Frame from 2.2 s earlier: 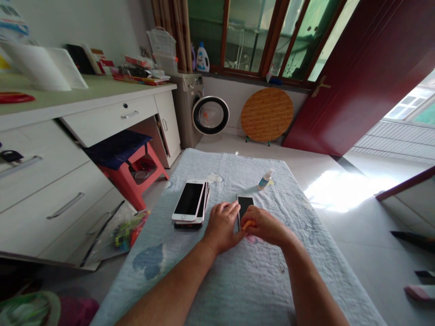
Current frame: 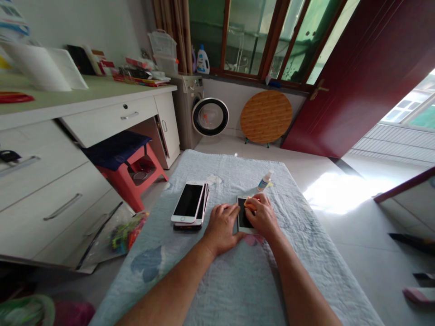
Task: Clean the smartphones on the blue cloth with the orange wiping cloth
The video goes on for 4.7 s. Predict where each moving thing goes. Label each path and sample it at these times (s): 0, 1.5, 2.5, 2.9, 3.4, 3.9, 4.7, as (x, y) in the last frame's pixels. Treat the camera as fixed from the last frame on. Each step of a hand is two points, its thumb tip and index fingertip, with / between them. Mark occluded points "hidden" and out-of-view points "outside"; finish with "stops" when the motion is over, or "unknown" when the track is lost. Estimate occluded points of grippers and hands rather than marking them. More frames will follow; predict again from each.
white smartphone: (246, 214) (252, 220) (242, 213) stops
left hand: (249, 235)/(243, 207) (254, 243)/(249, 215) (243, 233)/(240, 211) (241, 231)/(238, 210) (242, 231)/(239, 212) (232, 233)/(237, 217) (234, 231)/(237, 216)

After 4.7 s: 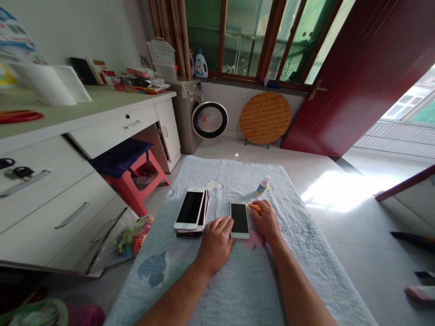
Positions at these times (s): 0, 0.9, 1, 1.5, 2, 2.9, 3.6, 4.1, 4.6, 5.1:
orange wiping cloth: (254, 207) (255, 234) (254, 237) (243, 212) (245, 196) (241, 196) (253, 223) (248, 220) (240, 201) (227, 201)
left hand: (233, 236)/(236, 221) (234, 235)/(235, 220) (234, 235)/(235, 221) (233, 236)/(235, 221) (233, 235)/(235, 221) (232, 235)/(235, 221) (235, 236)/(235, 221) (232, 236)/(236, 222) (233, 235)/(239, 231) (233, 237)/(236, 228)
right hand: (253, 209)/(249, 206) (257, 240)/(254, 244) (256, 240)/(253, 243) (242, 213)/(240, 213) (246, 197)/(242, 197) (242, 197)/(238, 199) (252, 226)/(249, 228) (246, 223)/(246, 224) (241, 200)/(237, 199) (228, 202)/(226, 206)

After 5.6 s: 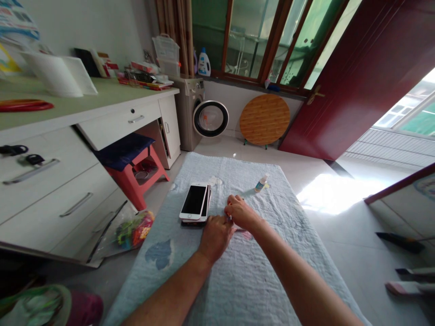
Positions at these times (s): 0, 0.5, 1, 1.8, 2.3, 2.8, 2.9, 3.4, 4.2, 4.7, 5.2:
orange wiping cloth: hidden hidden hidden hidden (250, 228) (237, 231) (238, 231) (255, 227) (253, 225) (257, 221) (247, 220)
left hand: (233, 228)/(233, 224) (234, 228)/(234, 228) (231, 227)/(229, 207) (230, 230)/(230, 201) (228, 228)/(238, 214) (232, 227)/(238, 215) (231, 226)/(238, 215) (230, 227)/(239, 214) (233, 231)/(239, 215) (237, 230)/(238, 213) (239, 227)/(239, 217)
right hand: (228, 216)/(228, 218) (229, 221)/(229, 225) (229, 223)/(228, 225) (234, 228)/(231, 234) (249, 231)/(247, 230) (235, 230)/(233, 230) (237, 230)/(235, 231) (255, 228)/(254, 227) (252, 228)/(250, 226) (254, 222)/(250, 219) (248, 223)/(243, 218)

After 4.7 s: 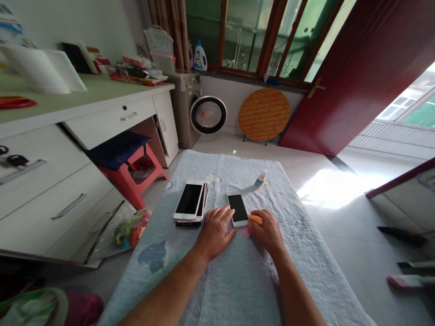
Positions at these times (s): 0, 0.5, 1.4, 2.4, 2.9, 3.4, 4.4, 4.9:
orange wiping cloth: (256, 219) (245, 219) (249, 218) (247, 216) (244, 216) (241, 216) (239, 217) (241, 199)
right hand: (252, 220)/(249, 217) (246, 222)/(241, 217) (244, 217)/(244, 214) (242, 215)/(242, 215) (243, 218)/(240, 212) (240, 217)/(238, 214) (239, 219)/(235, 222) (241, 200)/(237, 202)

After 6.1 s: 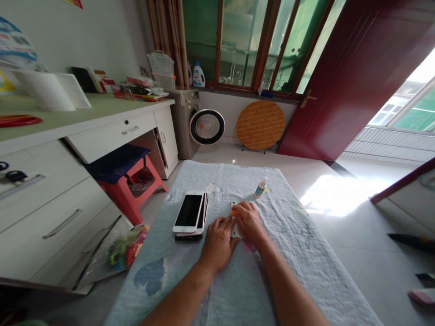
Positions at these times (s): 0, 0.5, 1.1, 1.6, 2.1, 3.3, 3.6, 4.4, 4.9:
orange wiping cloth: (235, 211) (245, 206) (233, 203) (245, 204) (232, 205) (244, 204) (240, 204) (244, 203) (246, 218)
right hand: (237, 212)/(231, 212) (245, 206)/(240, 206) (233, 210)/(228, 205) (245, 205)/(241, 203) (233, 211)/(228, 210) (245, 206)/(240, 203) (242, 205)/(236, 203) (246, 204)/(241, 202) (247, 218)/(244, 218)

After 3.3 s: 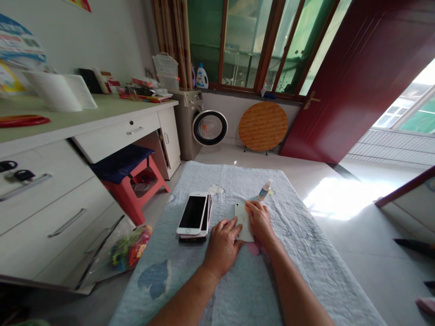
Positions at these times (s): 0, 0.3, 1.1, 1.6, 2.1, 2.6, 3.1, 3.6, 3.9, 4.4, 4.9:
orange wiping cloth: (248, 206) (244, 206) (247, 205) (250, 221) (250, 245) (246, 214) (236, 205) (238, 211) (240, 215) (243, 222) (238, 228)
left hand: (241, 240)/(244, 225) (242, 240)/(244, 226) (242, 240)/(243, 225) (242, 241)/(243, 225) (242, 240)/(243, 225) (243, 241)/(244, 226) (241, 237)/(234, 214) (234, 239)/(233, 211) (236, 243)/(236, 212) (239, 241)/(237, 213) (232, 234)/(238, 215)
right hand: (249, 208)/(243, 205) (246, 207)/(240, 205) (250, 206)/(244, 204) (251, 221)/(248, 220) (257, 246)/(251, 248) (248, 213)/(244, 214) (238, 205)/(232, 206) (233, 230)/(231, 232) (237, 238)/(231, 240) (245, 226)/(239, 228) (239, 230)/(234, 236)

